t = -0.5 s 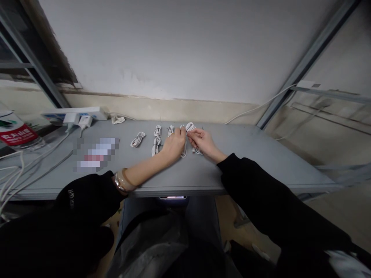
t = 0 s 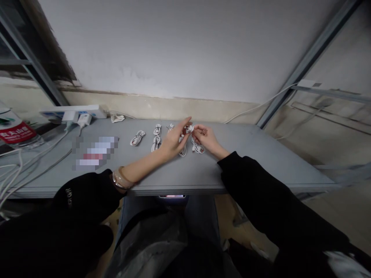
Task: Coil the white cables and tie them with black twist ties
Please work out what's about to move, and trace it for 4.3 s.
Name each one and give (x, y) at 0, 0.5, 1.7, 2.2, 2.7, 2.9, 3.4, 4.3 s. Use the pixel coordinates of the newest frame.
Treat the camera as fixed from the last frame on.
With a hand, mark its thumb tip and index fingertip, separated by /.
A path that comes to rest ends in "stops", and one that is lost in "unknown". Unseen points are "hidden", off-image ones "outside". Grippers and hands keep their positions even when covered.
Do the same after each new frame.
coiled white cable: (189, 129) (178, 143) (173, 141) (170, 151) stops
coiled white cable: (183, 151) (183, 151) (183, 151) (182, 148) (183, 149) (181, 148) (183, 142) (179, 130)
left hand: (189, 134)/(192, 116) (189, 128)/(190, 124) (176, 134)/(172, 133) (173, 147)/(173, 146) (173, 147)/(174, 145) (172, 144)/(172, 145) (175, 125)/(175, 129) (190, 129)/(189, 137)
right hand: (189, 126)/(193, 133) (184, 139)/(182, 142) (180, 142)/(182, 141) (178, 156)/(178, 147) (182, 155)/(178, 152) (179, 154)/(178, 153) (183, 143)/(182, 143) (177, 147)/(182, 128)

